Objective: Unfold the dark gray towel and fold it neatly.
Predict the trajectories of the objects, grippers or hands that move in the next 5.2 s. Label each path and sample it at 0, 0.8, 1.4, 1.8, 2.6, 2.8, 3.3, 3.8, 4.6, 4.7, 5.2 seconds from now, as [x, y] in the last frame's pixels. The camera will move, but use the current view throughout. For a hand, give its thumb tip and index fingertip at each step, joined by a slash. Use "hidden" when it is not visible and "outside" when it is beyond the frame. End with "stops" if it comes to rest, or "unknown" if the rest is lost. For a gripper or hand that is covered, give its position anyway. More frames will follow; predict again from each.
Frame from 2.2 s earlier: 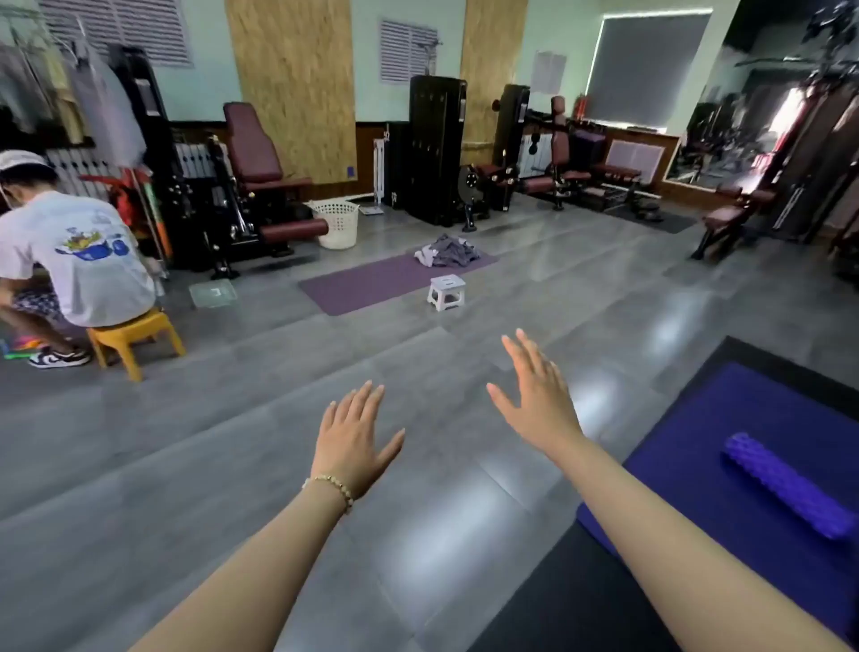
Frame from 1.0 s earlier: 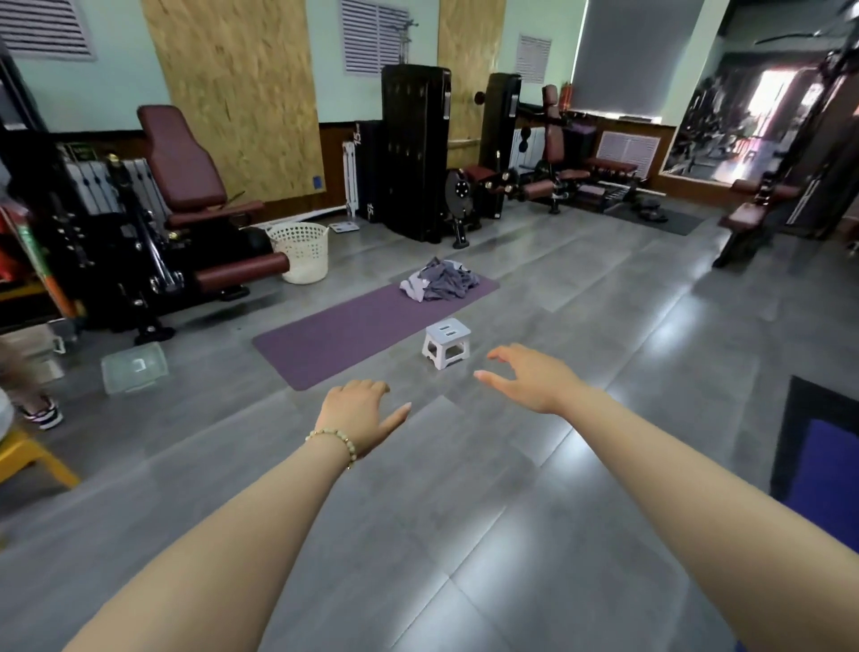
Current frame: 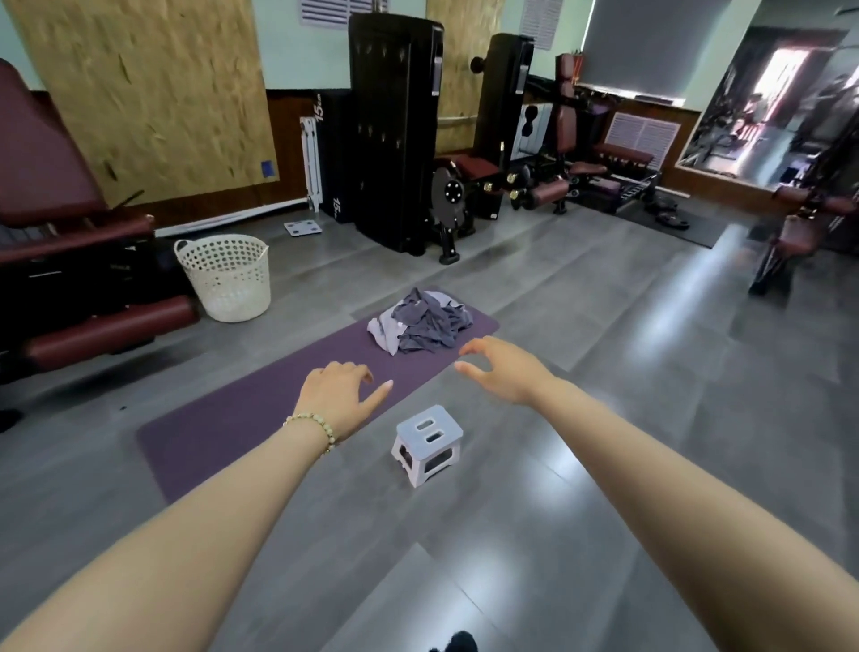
dark gray towel with white logo: [424, 320] [424, 320] [424, 320] [424, 320] [417, 315] [415, 312] [388, 302] [330, 319] [335, 346] stops
left hand: [387, 382]/[369, 380] [390, 234]/[383, 243] [389, 208]/[381, 213] [398, 239]/[388, 238] [411, 312]/[408, 311] [408, 306]/[405, 306] [378, 275]/[385, 284] [292, 302]/[295, 316] [292, 316]/[299, 324] [287, 321]/[293, 328] [315, 335]/[315, 344]
right hand: [456, 363]/[462, 353] [421, 227]/[421, 227] [413, 209]/[413, 207] [415, 249]/[419, 248] [424, 306]/[427, 308] [421, 303]/[422, 306] [382, 275]/[378, 281] [356, 307]/[357, 309] [355, 336]/[356, 338] [355, 328]/[355, 331] [353, 316]/[351, 322]

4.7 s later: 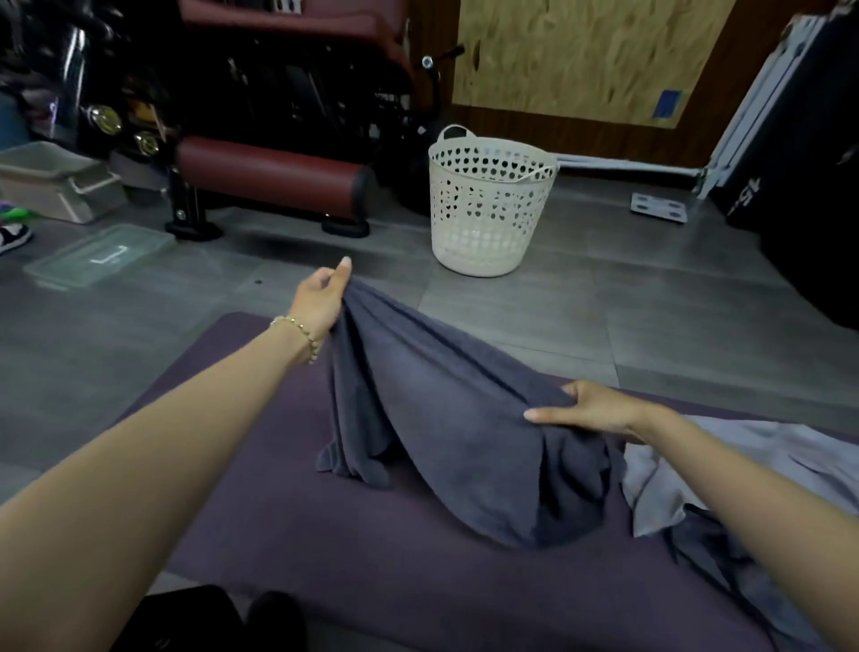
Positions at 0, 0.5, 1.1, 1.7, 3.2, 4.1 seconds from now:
dark gray towel with white logo: [456, 417] [459, 427] [442, 434] [445, 318] [440, 469] [468, 454]
left hand: [349, 258]/[345, 287] [405, 347]/[392, 370] [338, 280]/[332, 311] [397, 258]/[384, 281] [553, 411]/[545, 417] [577, 476]/[572, 477]
right hand: [522, 418]/[526, 422] [547, 374]/[534, 388] [552, 392]/[555, 411] [560, 309]/[564, 339] [544, 485]/[551, 497] [590, 528]/[599, 551]

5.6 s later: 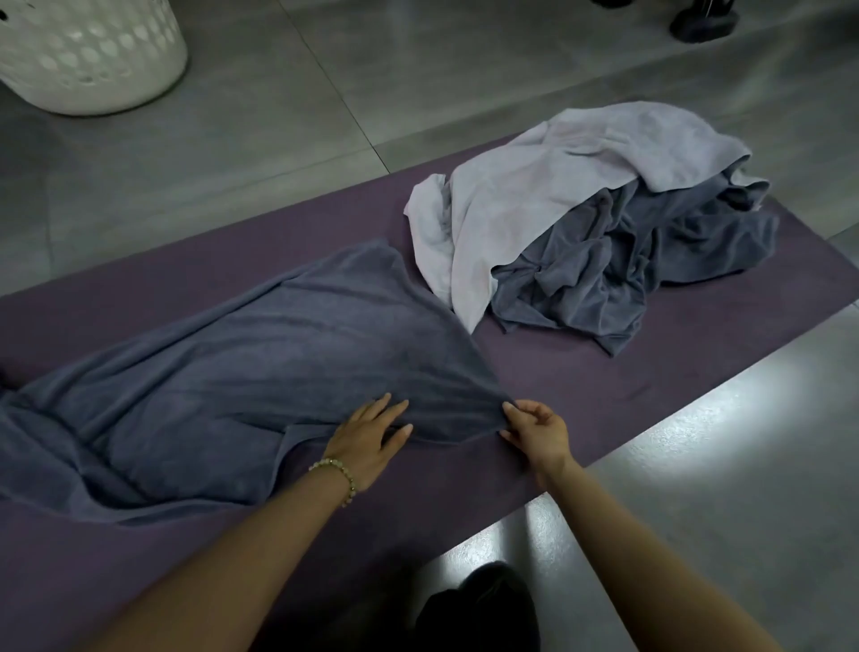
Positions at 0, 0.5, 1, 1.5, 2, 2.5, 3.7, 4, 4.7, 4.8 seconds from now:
dark gray towel with white logo: [262, 390] [254, 373] [254, 373] [259, 380] [193, 448] [240, 451] [90, 434] [78, 450] [122, 454] [138, 453]
left hand: [410, 424]/[406, 395] [185, 403]/[190, 373] outside outside outside outside outside outside outside outside
right hand: [503, 407]/[513, 409] [348, 372]/[366, 327] outside/[24, 393] outside outside outside outside outside outside outside

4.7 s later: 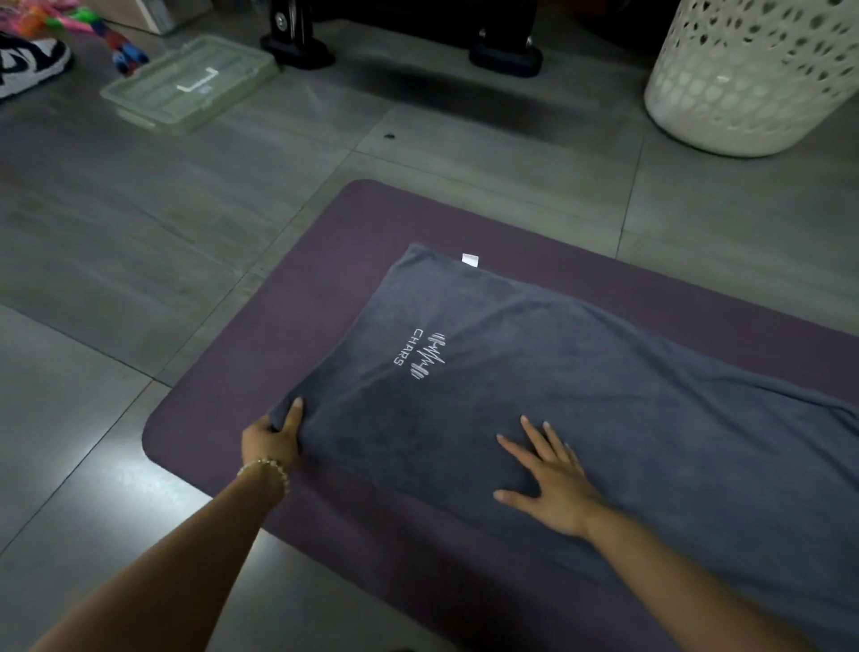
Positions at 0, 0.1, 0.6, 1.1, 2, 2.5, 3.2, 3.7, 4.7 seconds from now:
dark gray towel with white logo: [604, 437] [617, 449] [770, 506] [815, 541] outside hidden hidden hidden outside
left hand: [303, 400]/[304, 427] [321, 395]/[326, 423] [630, 339]/[621, 374] outside outside unknown
right hand: [494, 488]/[495, 428] [505, 488]/[498, 429] [796, 471]/[793, 428] outside outside unknown

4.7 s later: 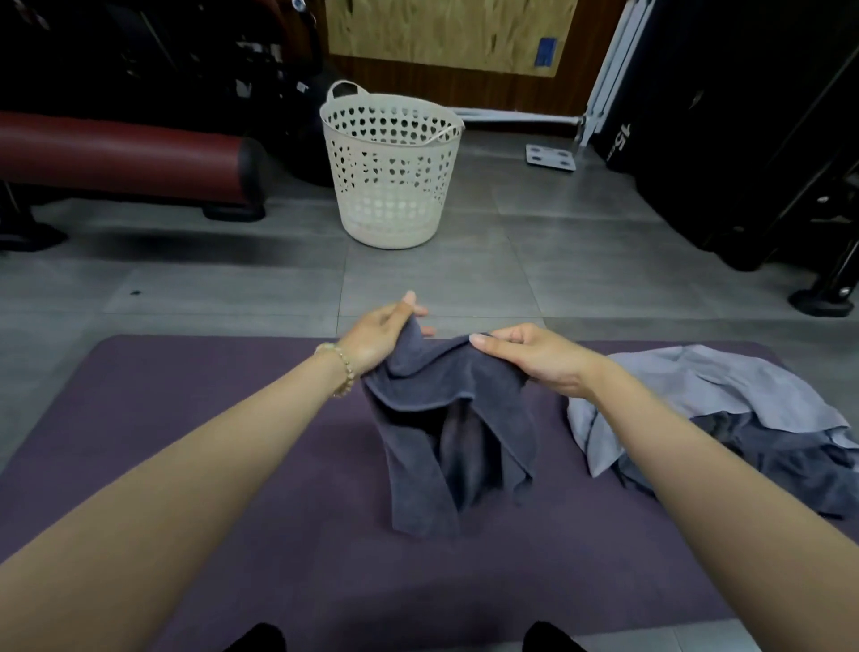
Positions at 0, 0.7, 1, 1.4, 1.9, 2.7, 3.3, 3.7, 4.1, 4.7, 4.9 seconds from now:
dark gray towel with white logo: [450, 423] [396, 479] [394, 488] [391, 484] [389, 484] [411, 443] [407, 437] [409, 443] [413, 443] [408, 390] [409, 380]
left hand: [412, 291]/[433, 321] [347, 460]/[328, 473] [357, 447]/[351, 447] [382, 437]/[377, 450] [388, 428]/[391, 436] [412, 385]/[417, 396] [419, 373]/[428, 389] [422, 376]/[432, 393] [428, 393]/[437, 393] [382, 239]/[358, 283] [271, 170]/[259, 226]
right hand: [470, 338]/[464, 364] [447, 476]/[443, 474] [434, 462]/[431, 458] [418, 437]/[422, 437] [406, 440]/[412, 445] [431, 394]/[434, 402] [425, 387]/[420, 385] [426, 388]/[432, 381] [432, 382]/[436, 385] [484, 303]/[485, 306] [561, 272]/[556, 274]

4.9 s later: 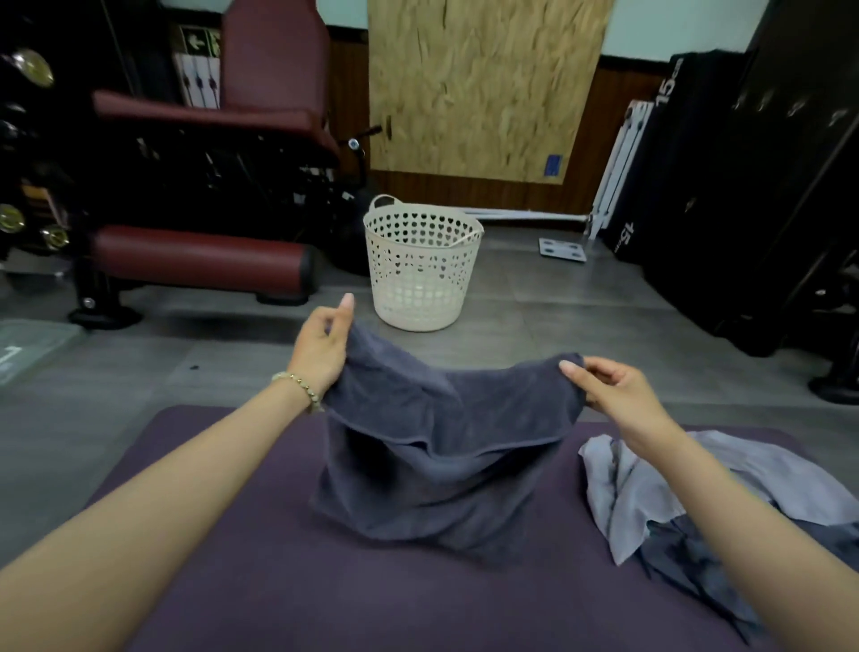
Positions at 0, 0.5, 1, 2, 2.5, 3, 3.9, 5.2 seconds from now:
dark gray towel with white logo: [443, 450] [438, 470] [446, 499] [438, 539] [435, 513] [430, 543] [433, 541] [433, 475]
left hand: [351, 294]/[340, 332] [312, 361]/[303, 379] [290, 343]/[299, 354] [363, 420]/[349, 445] [374, 406]/[369, 403] [351, 527]/[332, 539] [344, 573]/[336, 594] [365, 487]/[339, 502]
right hand: [562, 366]/[559, 368] [646, 361]/[647, 366] [645, 375]/[647, 386] [540, 434]/[541, 441] [524, 420]/[528, 419] [509, 551]/[518, 533] [525, 625]/[534, 618] [508, 500]/[515, 510]

